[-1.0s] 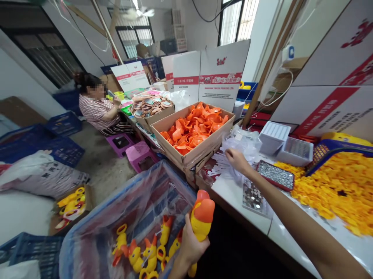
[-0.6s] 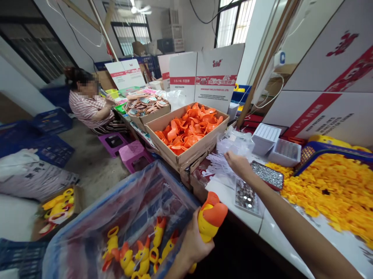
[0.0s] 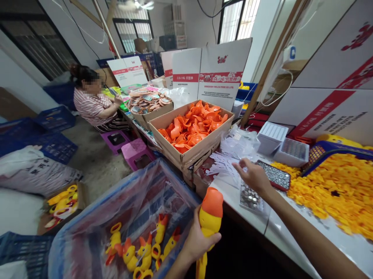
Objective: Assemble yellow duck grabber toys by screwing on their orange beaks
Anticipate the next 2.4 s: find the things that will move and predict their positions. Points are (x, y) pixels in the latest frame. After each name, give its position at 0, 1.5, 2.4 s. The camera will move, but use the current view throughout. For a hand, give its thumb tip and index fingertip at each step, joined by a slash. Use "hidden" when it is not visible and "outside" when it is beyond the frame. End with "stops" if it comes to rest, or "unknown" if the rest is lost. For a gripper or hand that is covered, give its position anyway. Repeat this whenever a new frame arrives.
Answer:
yellow duck grabber toy with orange beak: (209, 219) (327, 267) (319, 268)
thin white plastic strip: (238, 169) outside outside
left hand: (218, 236)/(204, 205) (306, 230)/(287, 239) (304, 231)/(289, 241)
right hand: (232, 163)/(238, 167) outside outside

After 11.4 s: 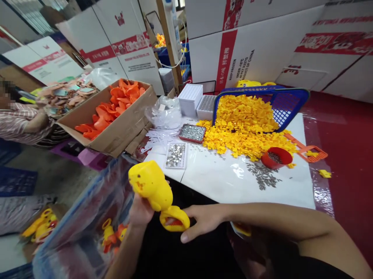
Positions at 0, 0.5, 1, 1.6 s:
yellow duck grabber body without beak: (154, 190) (164, 206) (171, 219) (178, 206)
right hand: (182, 252)/(172, 233) (184, 191)/(174, 191) (180, 160)/(178, 161) (180, 160)/(179, 160)

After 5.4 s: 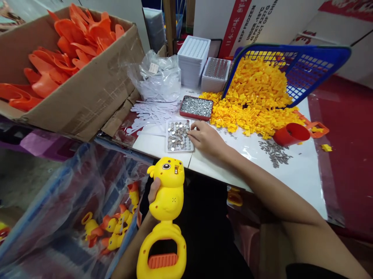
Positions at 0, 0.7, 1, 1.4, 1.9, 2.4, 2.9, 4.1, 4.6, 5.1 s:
yellow duck grabber body without beak: hidden (171, 198) (171, 199) (171, 193) (176, 193) (188, 178) (215, 172) (222, 169) (222, 172) (222, 172)
small yellow battery cover: hidden hidden hidden hidden hidden hidden hidden (254, 157) (239, 153) (237, 155)
silver button battery: (190, 130) (182, 167) (182, 170) hidden hidden hidden hidden hidden hidden hidden
right hand: (188, 135)/(187, 138) (184, 172)/(183, 174) (184, 173)/(184, 176) (183, 169)/(186, 167) (187, 171)/(181, 157) (192, 160)/(180, 145) (223, 161)/(217, 146) (256, 161)/(250, 157) (240, 165)/(235, 158) (239, 174)/(236, 156)

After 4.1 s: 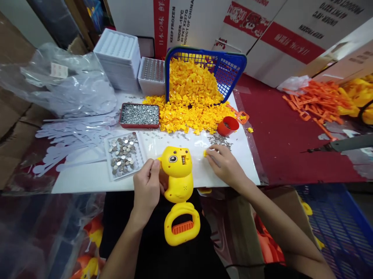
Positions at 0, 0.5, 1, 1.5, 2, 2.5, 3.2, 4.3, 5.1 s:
yellow duck grabber body without beak: (178, 178) (179, 181) (179, 182) (180, 183) (180, 178) (180, 179) (179, 182) (179, 182) (197, 187)
gray electric screwdriver: (353, 143) (353, 143) (353, 143) (353, 143) (353, 143) (353, 143) (353, 143) (353, 143) outside
small yellow battery cover: (205, 153) (188, 159) (188, 161) (187, 163) (184, 159) (186, 159) hidden hidden hidden
left hand: (160, 160)/(158, 175) (162, 162)/(160, 177) (161, 160)/(160, 177) (159, 163)/(159, 180) (156, 162)/(159, 176) (159, 165)/(158, 166) (184, 171)/(185, 162) (181, 172)/(184, 162) (201, 179)/(206, 172)
right hand: (208, 157)/(203, 154) (192, 170)/(185, 167) (194, 178)/(185, 164) (211, 141)/(208, 143) (215, 141)/(209, 143) (193, 161)/(191, 164) (192, 164)/(189, 167) (183, 161)/(186, 161) outside/(347, 136)

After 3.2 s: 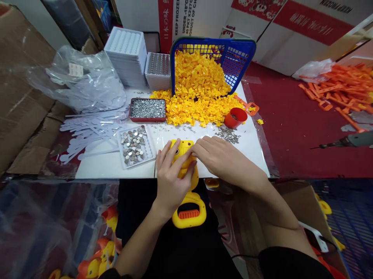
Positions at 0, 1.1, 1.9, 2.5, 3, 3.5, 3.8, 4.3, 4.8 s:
yellow duck grabber body without beak: (186, 170) (186, 171) (204, 175) (215, 178) stops
gray electric screwdriver: (360, 139) (360, 139) outside hidden hidden hidden hidden hidden hidden
left hand: (191, 160)/(192, 151) (188, 162)/(190, 151) (207, 168)/(213, 161) (222, 172)/(225, 165) (224, 170)/(225, 162) stops
right hand: (199, 153)/(196, 157) (190, 151)/(192, 151) outside (360, 145)/(355, 127) (321, 153)/(292, 146) (305, 153)/(279, 149) (305, 148)/(271, 158) (304, 155)/(278, 163) (280, 156)/(271, 145)

